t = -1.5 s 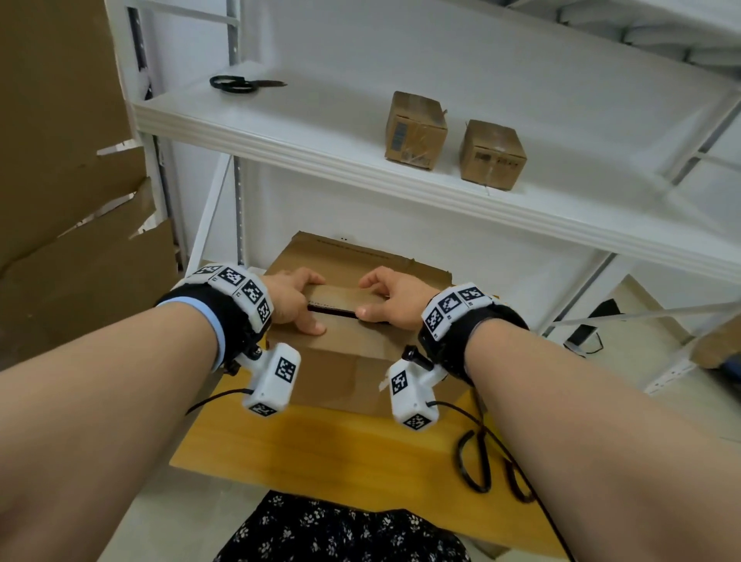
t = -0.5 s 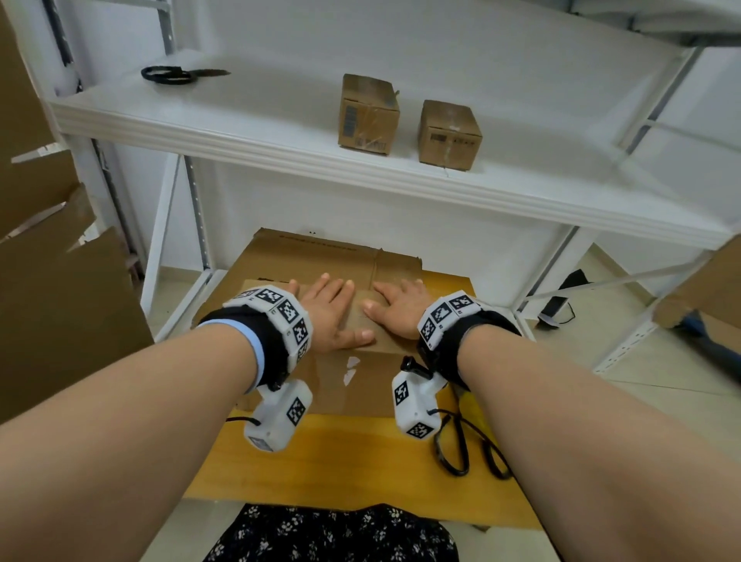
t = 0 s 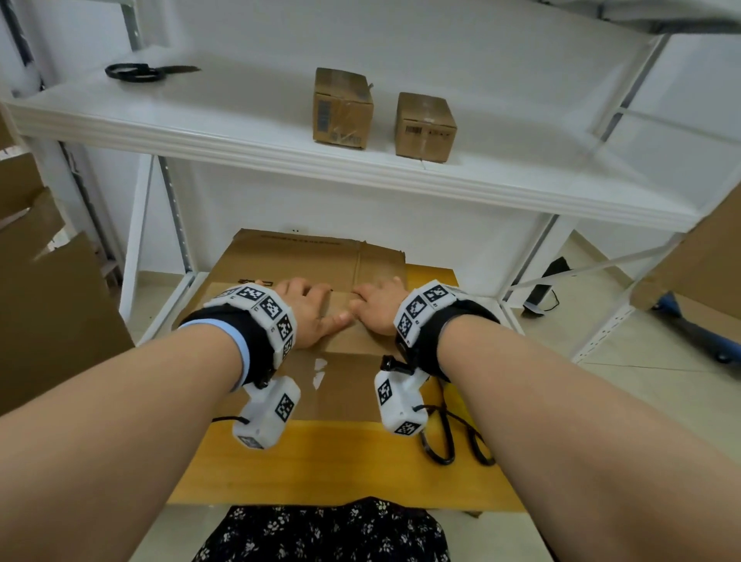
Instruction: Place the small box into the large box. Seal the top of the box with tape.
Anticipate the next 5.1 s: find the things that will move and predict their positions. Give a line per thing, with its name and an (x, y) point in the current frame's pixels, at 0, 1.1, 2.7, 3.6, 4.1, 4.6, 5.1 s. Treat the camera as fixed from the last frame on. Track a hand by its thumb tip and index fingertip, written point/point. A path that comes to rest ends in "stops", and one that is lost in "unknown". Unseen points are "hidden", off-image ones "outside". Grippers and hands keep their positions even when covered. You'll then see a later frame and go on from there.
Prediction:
yellowish tape roll: hidden hidden (457, 342) (371, 247) (370, 261) stops
left hand: (349, 315)/(325, 287) (340, 307)/(329, 286) (365, 308)/(367, 300) (372, 283)/(375, 262) (363, 288)/(369, 272) stops
right hand: (360, 299)/(364, 287) (363, 317)/(365, 315) (472, 348)/(482, 354) (395, 239)/(385, 241) (391, 234)/(401, 258) (403, 249)/(407, 261) (402, 261)/(407, 250)

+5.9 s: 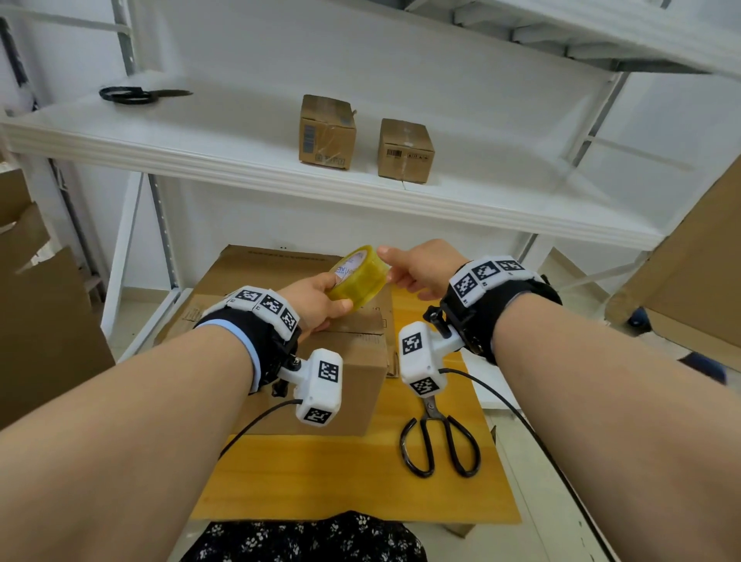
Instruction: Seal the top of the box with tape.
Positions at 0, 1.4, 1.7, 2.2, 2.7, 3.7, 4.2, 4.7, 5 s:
left hand: (349, 304)/(345, 283) (351, 302)/(347, 285) (352, 307)/(346, 286) (354, 307)/(345, 286) (355, 308)/(346, 288) (351, 296)/(344, 282) (351, 308)/(348, 288) (352, 291)/(347, 284) (358, 281)/(348, 283)
right hand: (377, 245)/(387, 280) (410, 240)/(406, 264) (384, 245)/(390, 281) (376, 262)/(391, 284) (378, 287)/(390, 280) (386, 251)/(385, 253) (381, 253)/(379, 261) (386, 261)/(387, 259) (356, 282)/(365, 284)

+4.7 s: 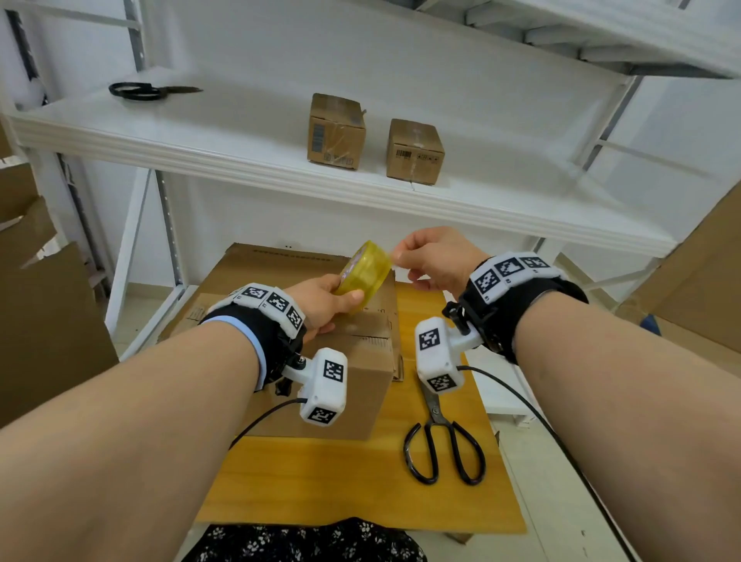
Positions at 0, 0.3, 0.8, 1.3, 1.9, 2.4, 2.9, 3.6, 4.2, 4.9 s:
left hand: (360, 292)/(354, 285) (366, 282)/(355, 284) (356, 292)/(355, 284) (357, 295)/(353, 285) (359, 299)/(354, 285) (365, 310)/(359, 292) (373, 319)/(362, 300) (374, 322)/(362, 303) (367, 315)/(361, 301) (367, 314)/(361, 299)
right hand: (395, 262)/(396, 261) (364, 283)/(373, 285) (367, 272)/(383, 266) (376, 263)/(384, 255) (382, 258)/(386, 256) (396, 255)/(388, 255) (398, 263)/(398, 262) (397, 277)/(401, 278) (400, 261)/(396, 249) (386, 257)/(387, 259)

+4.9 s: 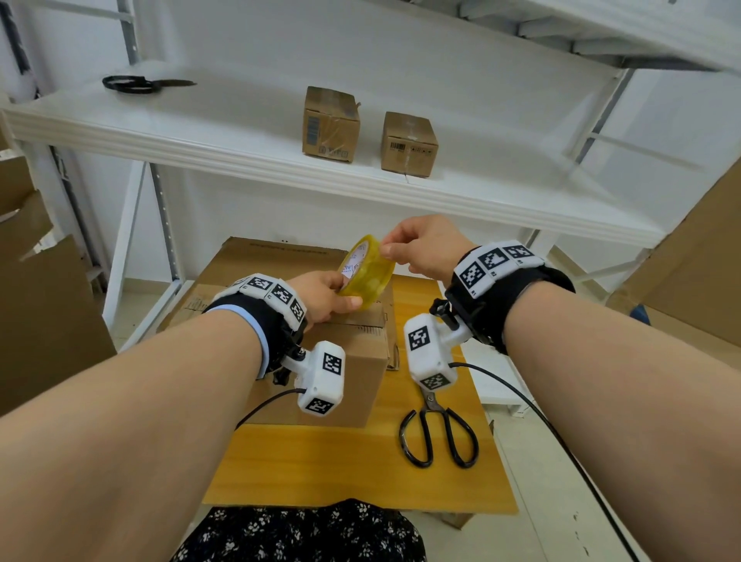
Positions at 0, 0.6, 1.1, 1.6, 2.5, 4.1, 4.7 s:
yellowish tape roll: (366, 271) (376, 278) (376, 278) (373, 273) (352, 256) (366, 282) (361, 287)
left hand: (362, 303)/(356, 289) (367, 271)/(361, 287) (366, 271)/(364, 286) (366, 261)/(361, 288) (342, 245)/(343, 269) (366, 280)/(363, 281) (371, 281)/(359, 270)
right hand: (380, 247)/(381, 248) (402, 235)/(401, 237) (399, 246)/(399, 238) (393, 231)/(391, 224) (391, 218)/(407, 207) (394, 317)/(396, 307) (415, 336)/(416, 331)

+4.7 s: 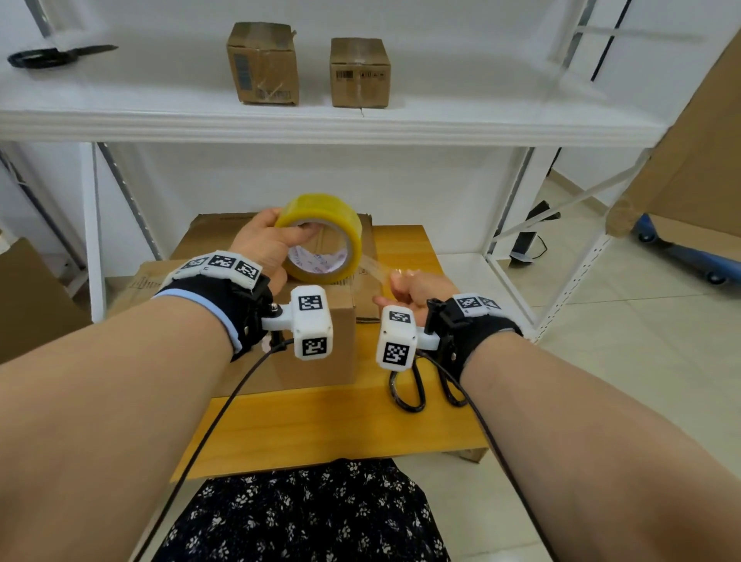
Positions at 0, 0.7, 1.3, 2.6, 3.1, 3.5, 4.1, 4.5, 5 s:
left hand: (320, 226)/(306, 216) (312, 227)/(302, 217) (306, 233)/(299, 216) (310, 231)/(305, 231) (308, 242)/(308, 234) (307, 243)/(308, 237) (306, 241)/(307, 237) (305, 238)/(313, 238) (290, 293)/(282, 231)
right hand: (390, 281)/(394, 277) (370, 283)/(379, 313) (358, 300)/(360, 308) (360, 312)/(354, 314) (366, 332)/(368, 338) unknown

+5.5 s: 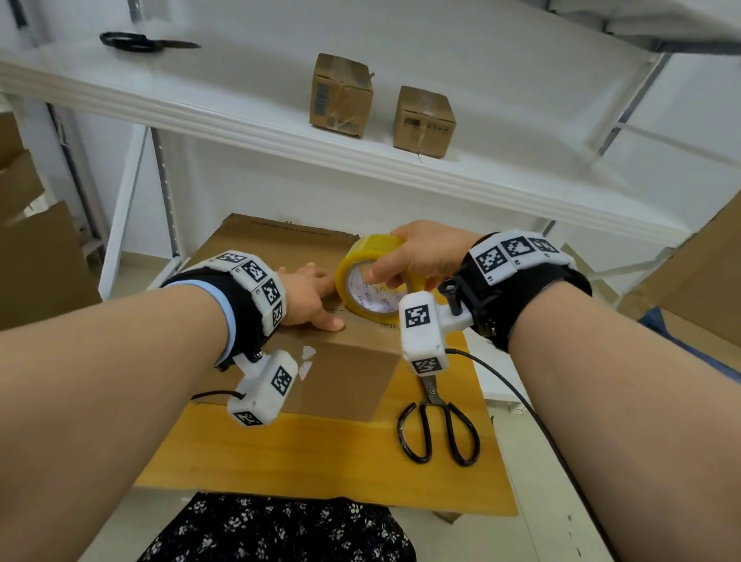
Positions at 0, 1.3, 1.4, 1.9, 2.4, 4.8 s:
yellowish tape roll: (379, 278) (346, 240) (350, 239) (346, 248) (344, 248) (347, 264)
left hand: (346, 320)/(345, 280) (350, 315)/(341, 300) (364, 296)/(354, 295) (325, 245)/(316, 282) (323, 246)/(311, 277) (339, 263)/(323, 275)
right hand: (362, 276)/(374, 269) (357, 239)/(369, 237) (361, 240)/(372, 238) (384, 215)/(364, 230) (379, 307)/(390, 325) (383, 300)/(376, 292)

